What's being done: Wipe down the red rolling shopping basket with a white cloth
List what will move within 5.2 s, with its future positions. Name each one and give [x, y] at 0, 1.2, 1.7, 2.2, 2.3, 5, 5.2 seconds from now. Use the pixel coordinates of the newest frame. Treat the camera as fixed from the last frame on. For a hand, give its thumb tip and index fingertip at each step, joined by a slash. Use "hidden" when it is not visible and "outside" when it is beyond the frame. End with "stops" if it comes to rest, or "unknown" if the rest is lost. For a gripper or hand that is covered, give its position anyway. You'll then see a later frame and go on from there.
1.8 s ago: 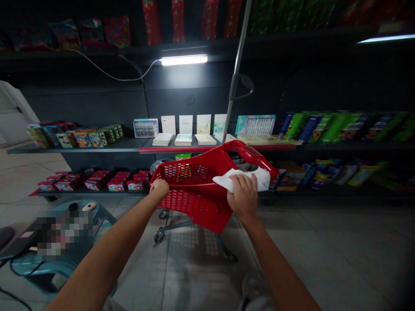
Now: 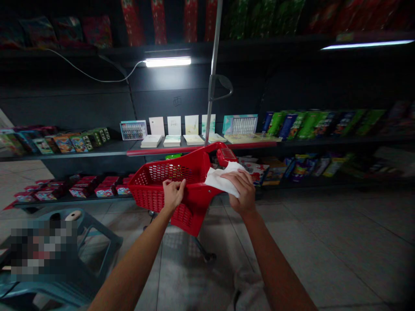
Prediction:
red rolling shopping basket: [182, 187] [168, 190] [169, 192] [176, 194] [176, 193] [174, 197] [171, 199]
white cloth: [224, 179] [213, 175] [218, 172] [227, 171] [228, 171] [216, 143] [215, 146]
left hand: [185, 181]/[184, 192] [153, 188]/[150, 197] [150, 189]/[144, 197] [150, 189]/[155, 193] [149, 190]/[154, 191] [146, 180]/[151, 184] [157, 179]/[161, 184]
right hand: [228, 187]/[220, 178] [218, 185]/[212, 175] [223, 182]/[217, 172] [231, 182]/[226, 171] [232, 181]/[227, 170] [220, 137]/[221, 131] [217, 140]/[217, 135]

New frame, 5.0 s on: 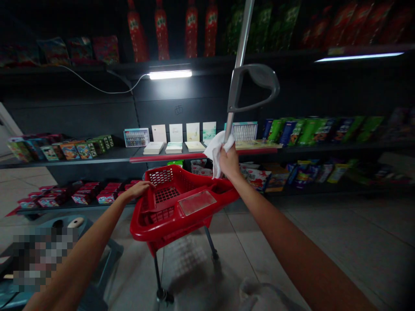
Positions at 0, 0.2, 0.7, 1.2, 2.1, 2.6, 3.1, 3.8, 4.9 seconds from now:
red rolling shopping basket: [176, 204] [174, 206] [164, 204] [160, 202] [153, 206] [144, 205] [141, 201] [152, 202] [174, 201]
white cloth: [217, 150] [216, 153] [205, 167] [226, 163] [187, 186] [157, 203] [137, 204] [158, 192] [183, 175]
left hand: [149, 187]/[154, 190] [160, 186]/[164, 191] [179, 205]/[173, 211] [163, 203]/[165, 204] [142, 200]/[147, 200] [93, 189]/[104, 191] [118, 199]/[121, 209] [102, 197]/[113, 201] [156, 192]/[152, 196]
right hand: [221, 145]/[221, 139] [218, 148]/[218, 143] [209, 162]/[205, 161] [234, 153]/[231, 151] unknown

